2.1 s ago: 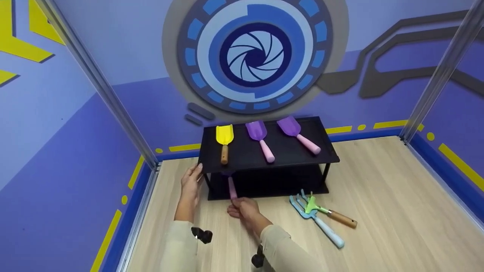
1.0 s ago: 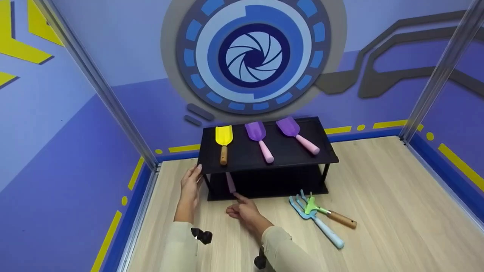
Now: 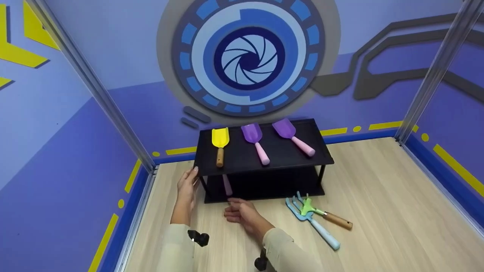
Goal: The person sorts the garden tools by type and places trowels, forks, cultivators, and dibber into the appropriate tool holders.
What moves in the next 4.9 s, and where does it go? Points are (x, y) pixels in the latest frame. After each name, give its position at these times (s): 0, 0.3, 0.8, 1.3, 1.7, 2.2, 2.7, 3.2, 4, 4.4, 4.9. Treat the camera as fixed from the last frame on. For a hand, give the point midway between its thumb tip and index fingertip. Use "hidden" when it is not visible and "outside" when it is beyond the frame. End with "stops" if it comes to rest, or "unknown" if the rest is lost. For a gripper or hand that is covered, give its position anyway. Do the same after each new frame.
green hand rake with wooden handle: (323, 214) (323, 214) (323, 214) (323, 214) (323, 214) (323, 214) (323, 214) (321, 213) (318, 214) (317, 211) (313, 200)
right hand: (232, 205) (238, 208) (271, 205) (301, 207) (319, 201) (344, 204) (338, 219) (339, 223) (333, 224) (332, 222) (326, 213)

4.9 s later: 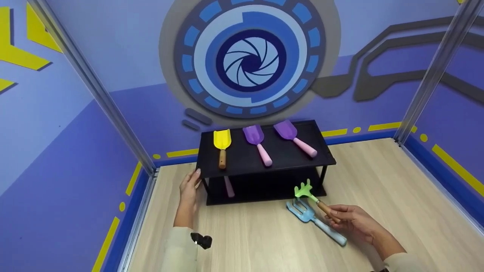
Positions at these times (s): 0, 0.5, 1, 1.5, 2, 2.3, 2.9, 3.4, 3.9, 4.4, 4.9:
green hand rake with wooden handle: (315, 200) (307, 197) (286, 197) (270, 196) (266, 197) (263, 196) (262, 192) (262, 188) (262, 186) stops
right hand: (329, 213) (319, 210) (297, 209) (279, 207) (273, 208) (270, 207) (268, 204) (269, 201) stops

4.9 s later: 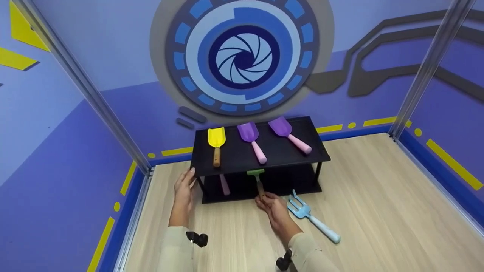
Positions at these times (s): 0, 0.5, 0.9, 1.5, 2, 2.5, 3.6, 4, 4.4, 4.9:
right hand: (266, 197) (265, 196) (264, 196) (266, 197) (267, 196) (265, 194) (264, 197) (269, 201) (292, 199) (310, 204)

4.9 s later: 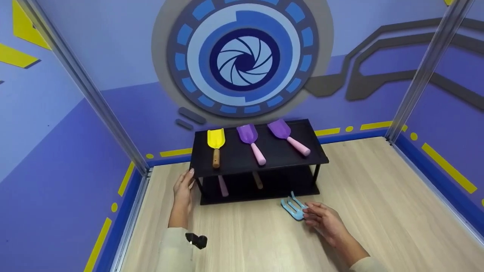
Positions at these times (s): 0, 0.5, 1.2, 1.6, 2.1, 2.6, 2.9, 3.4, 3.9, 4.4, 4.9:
light blue garden fork: (308, 220) (308, 220) (308, 220) (309, 219) (310, 217) (309, 218) (309, 217) (310, 208) (309, 200) (305, 196) (301, 191)
right hand: (308, 206) (325, 210) (326, 216) (320, 229) (322, 226) (322, 227) (321, 226) (321, 218) (320, 210) (316, 207) (312, 202)

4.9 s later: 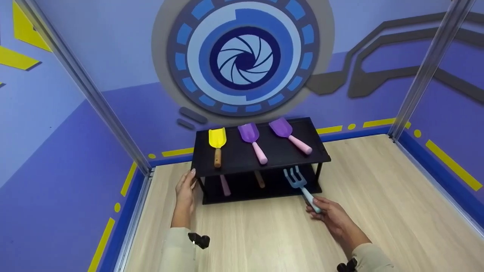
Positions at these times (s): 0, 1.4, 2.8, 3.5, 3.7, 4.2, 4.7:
light blue garden fork: (303, 190) (299, 183) (294, 176) (294, 176) (293, 175) (290, 172) (290, 172)
right hand: (314, 201) (312, 199) (303, 195) stops

